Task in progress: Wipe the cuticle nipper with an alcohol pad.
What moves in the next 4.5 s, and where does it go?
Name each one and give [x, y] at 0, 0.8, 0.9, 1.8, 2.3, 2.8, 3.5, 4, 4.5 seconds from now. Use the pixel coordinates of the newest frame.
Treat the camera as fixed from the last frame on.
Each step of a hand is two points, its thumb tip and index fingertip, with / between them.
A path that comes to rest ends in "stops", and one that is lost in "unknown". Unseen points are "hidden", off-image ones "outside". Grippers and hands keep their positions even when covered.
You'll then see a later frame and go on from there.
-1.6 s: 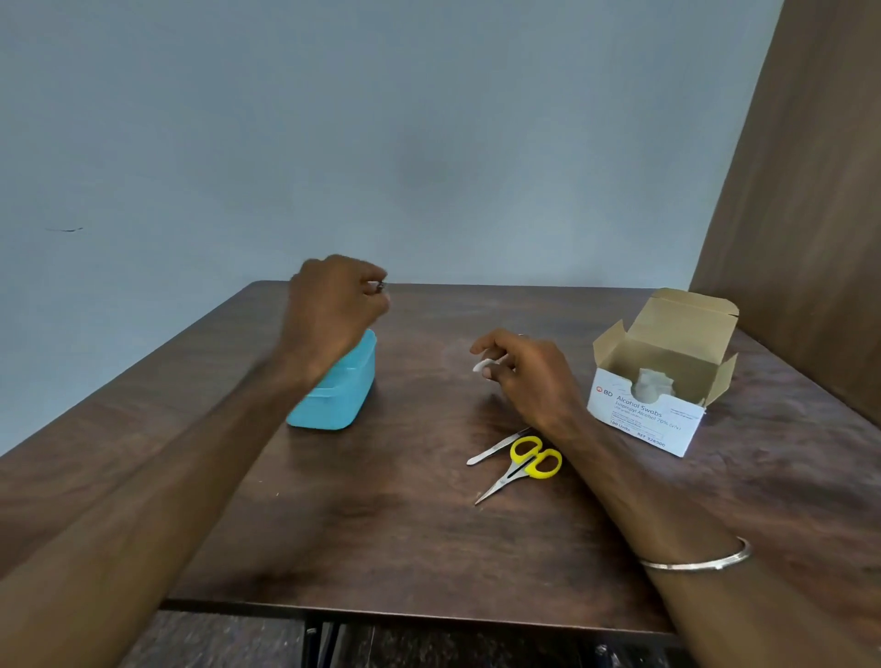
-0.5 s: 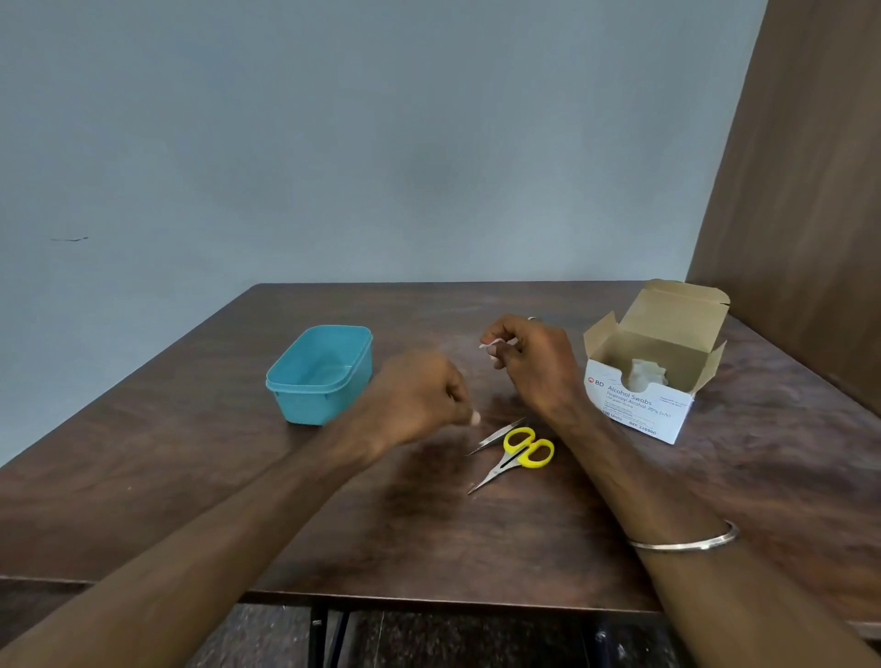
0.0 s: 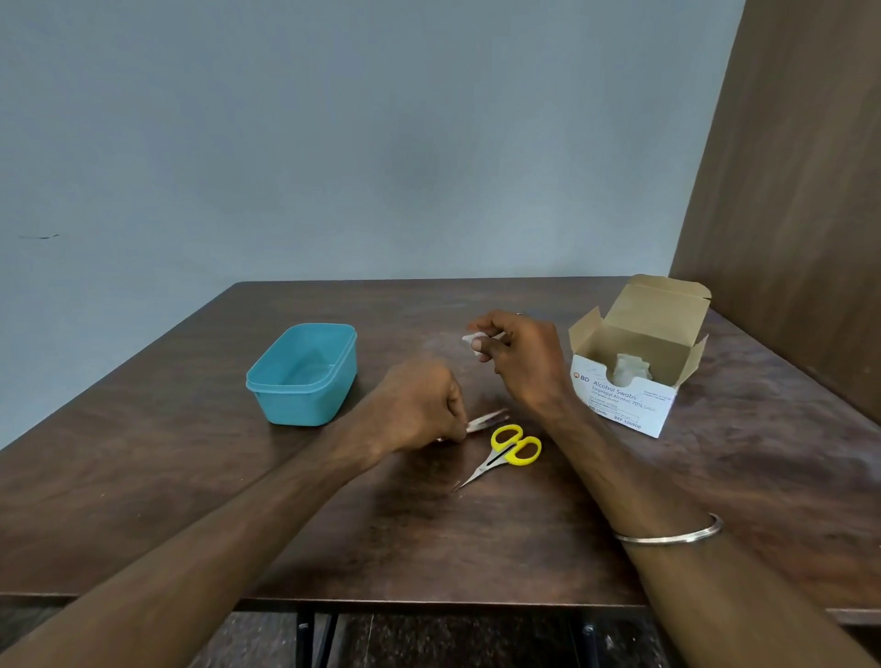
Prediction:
metal tweezers (cuticle tool): [482, 423] [446, 342] [449, 344] [433, 351] [429, 345] [425, 343] [425, 337] [419, 327] [446, 326]
white alcohol pad: [474, 339] [453, 346] [451, 348] [441, 364] [444, 362] [442, 364] [443, 363] [445, 351] [464, 309]
left hand: [465, 427]/[468, 426] [440, 351]/[448, 352] [441, 354]/[450, 352] [437, 334]/[438, 344] [428, 335]/[425, 335] [423, 336]/[419, 331] [421, 336]/[417, 326] [411, 319]/[397, 297] [438, 337]/[437, 329]
right hand: [477, 341]/[469, 333] [452, 344]/[451, 340] [450, 348]/[450, 344] [440, 365]/[442, 356] [443, 360]/[448, 354] [440, 359]/[441, 360] [442, 357]/[441, 359] [447, 347]/[447, 351] [470, 313]/[464, 316]

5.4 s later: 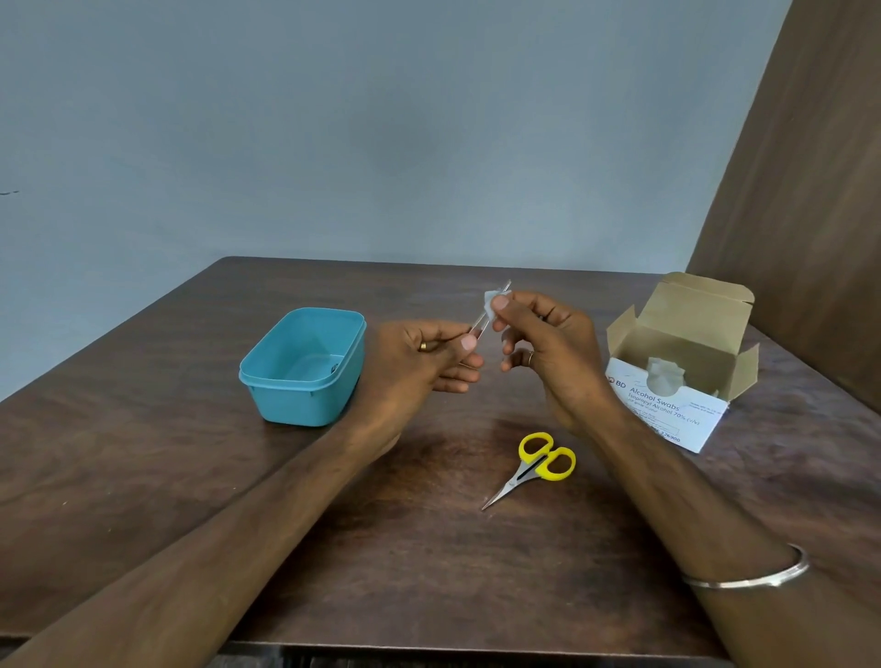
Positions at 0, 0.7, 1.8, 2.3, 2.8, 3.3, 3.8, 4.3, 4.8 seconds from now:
metal tweezers (cuticle tool): [483, 321] [461, 342] [463, 328] [446, 299] [469, 320] [471, 339] [465, 337] [473, 333] [474, 332]
white alcohol pad: [494, 303] [464, 349] [485, 325] [489, 318] [504, 304] [489, 315] stops
left hand: [469, 339]/[474, 329] [451, 305]/[443, 289] [436, 317]/[445, 298] [429, 320]/[433, 310] [448, 341]/[458, 333] [467, 355]/[481, 297] [463, 351]/[480, 294] [460, 348]/[467, 342] [463, 345]/[466, 332]
right hand: [498, 303]/[490, 307] [464, 346]/[462, 352] [487, 331]/[482, 333] [496, 321]/[494, 306] [503, 311]/[515, 279] [490, 325]/[502, 280] [497, 309]/[499, 281] [492, 320]/[510, 279] [487, 326]/[505, 281]

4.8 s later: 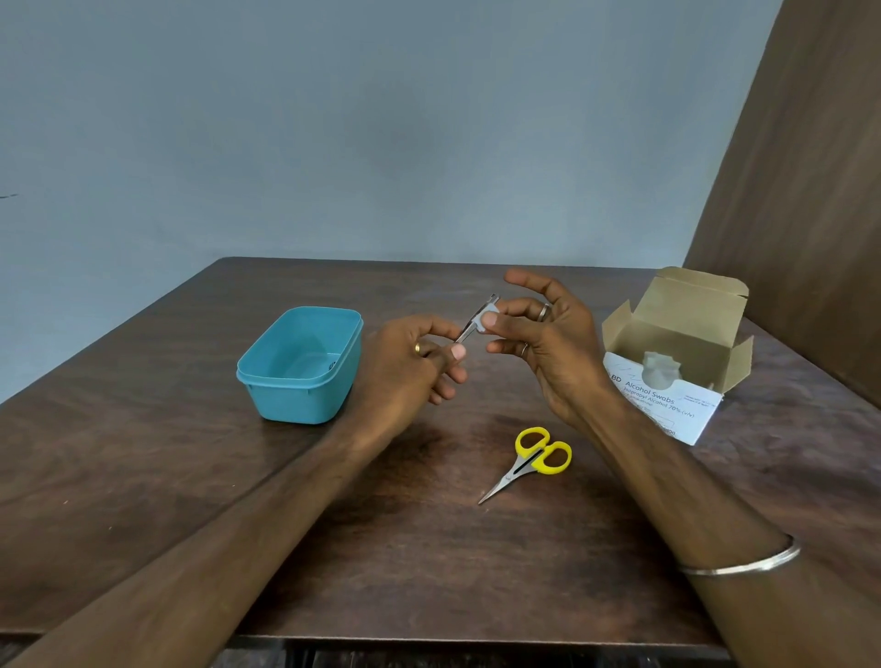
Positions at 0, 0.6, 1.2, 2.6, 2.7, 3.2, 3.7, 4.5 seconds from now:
metal tweezers (cuticle tool): [469, 328] [470, 321] [471, 332] [468, 320] [470, 323] [472, 314] [480, 308] [484, 320]
white alcohol pad: [486, 317] [469, 335] [497, 310] [463, 327] [464, 327] [458, 322] [476, 325] [488, 322]
left hand: [459, 342]/[461, 329] [460, 342]/[464, 328] [457, 346]/[467, 331] [459, 337]/[459, 314] [459, 334]/[461, 324] [452, 335]/[463, 340] [462, 344]/[454, 320] [469, 359]/[468, 335]
right hand: [483, 322]/[501, 278] [463, 339]/[495, 278] [493, 310]/[536, 263] [472, 329]/[492, 283] [472, 332]/[492, 282] [464, 337]/[488, 275] [467, 338]/[492, 257] [482, 323]/[520, 267]

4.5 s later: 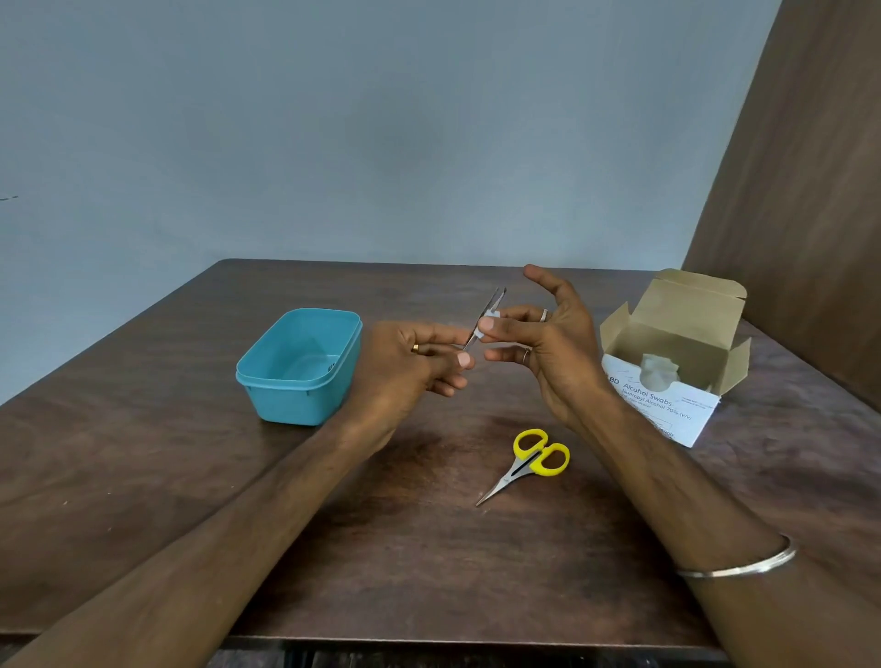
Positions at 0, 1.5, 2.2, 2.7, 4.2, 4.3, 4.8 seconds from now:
metal tweezers (cuticle tool): [482, 322] [471, 325] [465, 320] [473, 332] [464, 337] [462, 345] [468, 341]
white alcohol pad: [486, 324] [471, 327] [465, 343] [481, 329] [467, 337] [471, 333] [490, 312]
left hand: [467, 361]/[466, 337] [456, 360]/[463, 346] [447, 356]/[461, 340] [446, 363]/[465, 343] [449, 357]/[467, 341] [447, 358]/[466, 338] [439, 358]/[467, 342]
right hand: [480, 325]/[518, 270] [477, 323]/[490, 286] [463, 347]/[467, 330] [479, 327]/[497, 304] [469, 334]/[474, 325] [472, 328]/[479, 320] [492, 310]/[499, 301]

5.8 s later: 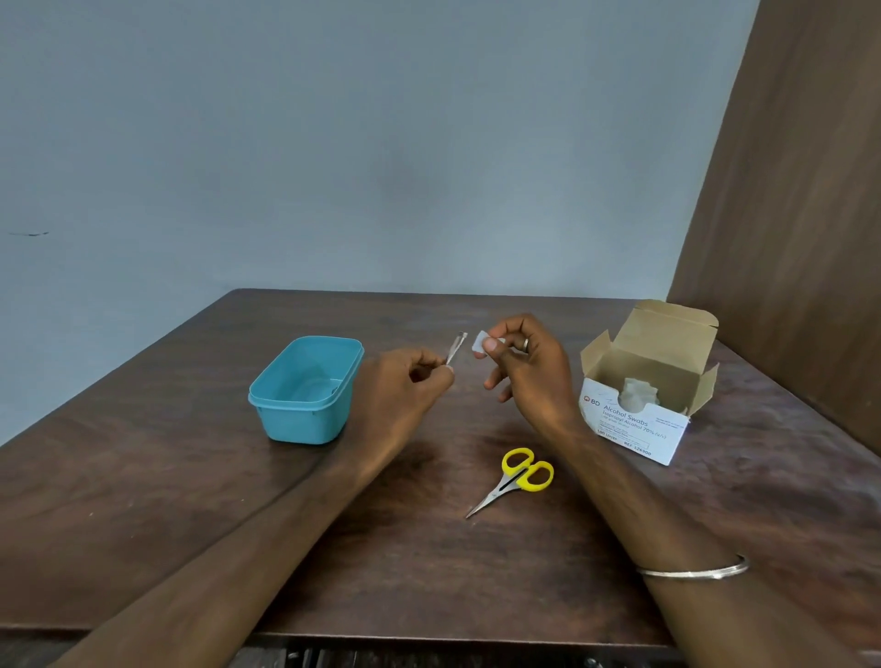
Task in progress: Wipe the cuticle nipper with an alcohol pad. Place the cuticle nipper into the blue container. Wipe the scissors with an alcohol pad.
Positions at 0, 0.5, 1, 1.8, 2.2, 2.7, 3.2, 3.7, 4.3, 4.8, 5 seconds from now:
metal tweezers (cuticle tool): [450, 355] [329, 342] hidden hidden hidden [324, 387] stops
white alcohol pad: [483, 343] [479, 346] [482, 345] [492, 344] [499, 331] [475, 358] [464, 376] [472, 360] [465, 359] stops
yellow-handled scissors: [512, 481] [512, 481] [512, 481] [513, 480] [486, 386] [467, 345] [452, 359] [449, 368] [460, 375] stops
left hand: [446, 364]/[452, 364] [329, 342]/[319, 350] [324, 379]/[318, 371] [497, 452]/[528, 448] [453, 388]/[464, 388] [444, 355]/[458, 361] [446, 356]/[455, 351] [433, 344]/[436, 366] [449, 352]/[451, 372] stops
right hand: [488, 340]/[493, 340] [484, 343]/[491, 342] [487, 341]/[488, 333] [497, 342]/[497, 339] [503, 332]/[503, 328] [479, 358]/[477, 353] [468, 373]/[466, 368] [474, 356]/[473, 354] [461, 360]/[465, 358] stops

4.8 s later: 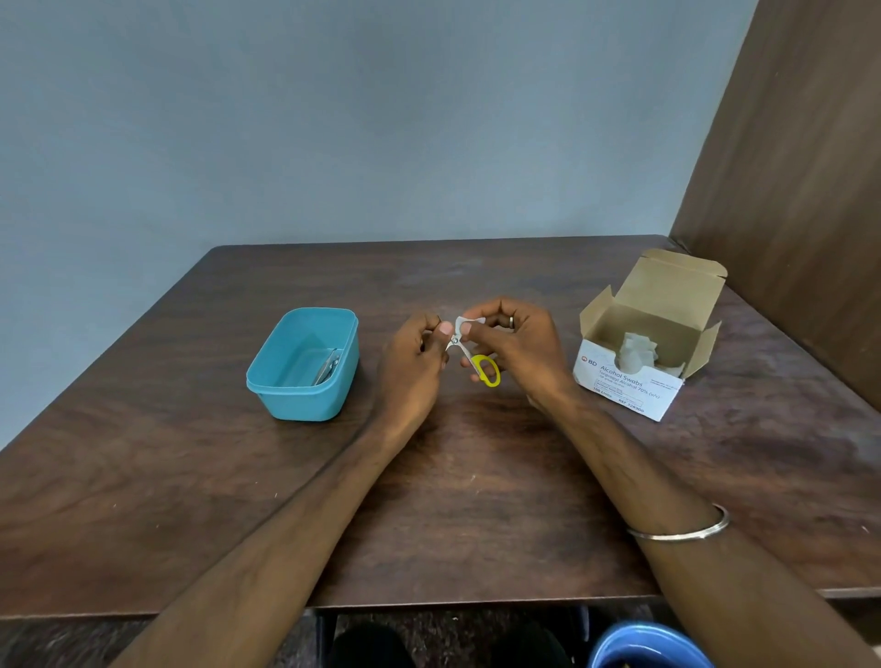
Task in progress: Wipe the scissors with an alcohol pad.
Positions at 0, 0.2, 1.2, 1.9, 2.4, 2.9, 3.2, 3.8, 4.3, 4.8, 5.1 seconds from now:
white alcohol pad: [463, 325] [464, 321] [488, 309] [458, 332] [450, 336] [444, 342] [444, 341] [445, 349] [460, 313] stops
yellow-handled scissors: [460, 346] [459, 345] [474, 338] [429, 321] [437, 323] [434, 324] [435, 324] [430, 322] [436, 326] stops
left hand: [445, 321]/[449, 339] [443, 319]/[447, 339] [468, 340]/[460, 310] [429, 323]/[439, 331] [438, 315]/[447, 320] [433, 310]/[440, 314] [435, 312]/[441, 315] [426, 309]/[435, 315] [435, 314]/[442, 325] [441, 317]/[449, 327] [440, 319]/[448, 328]
right hand: [463, 328]/[466, 322] [463, 324]/[466, 319] [485, 312]/[488, 307] [459, 333]/[459, 323] [450, 331]/[454, 330] [444, 338]/[446, 346] [445, 336]/[446, 343] [448, 345]/[449, 348] [466, 311]/[463, 310] [461, 315]/[457, 316] [460, 314]/[457, 315]

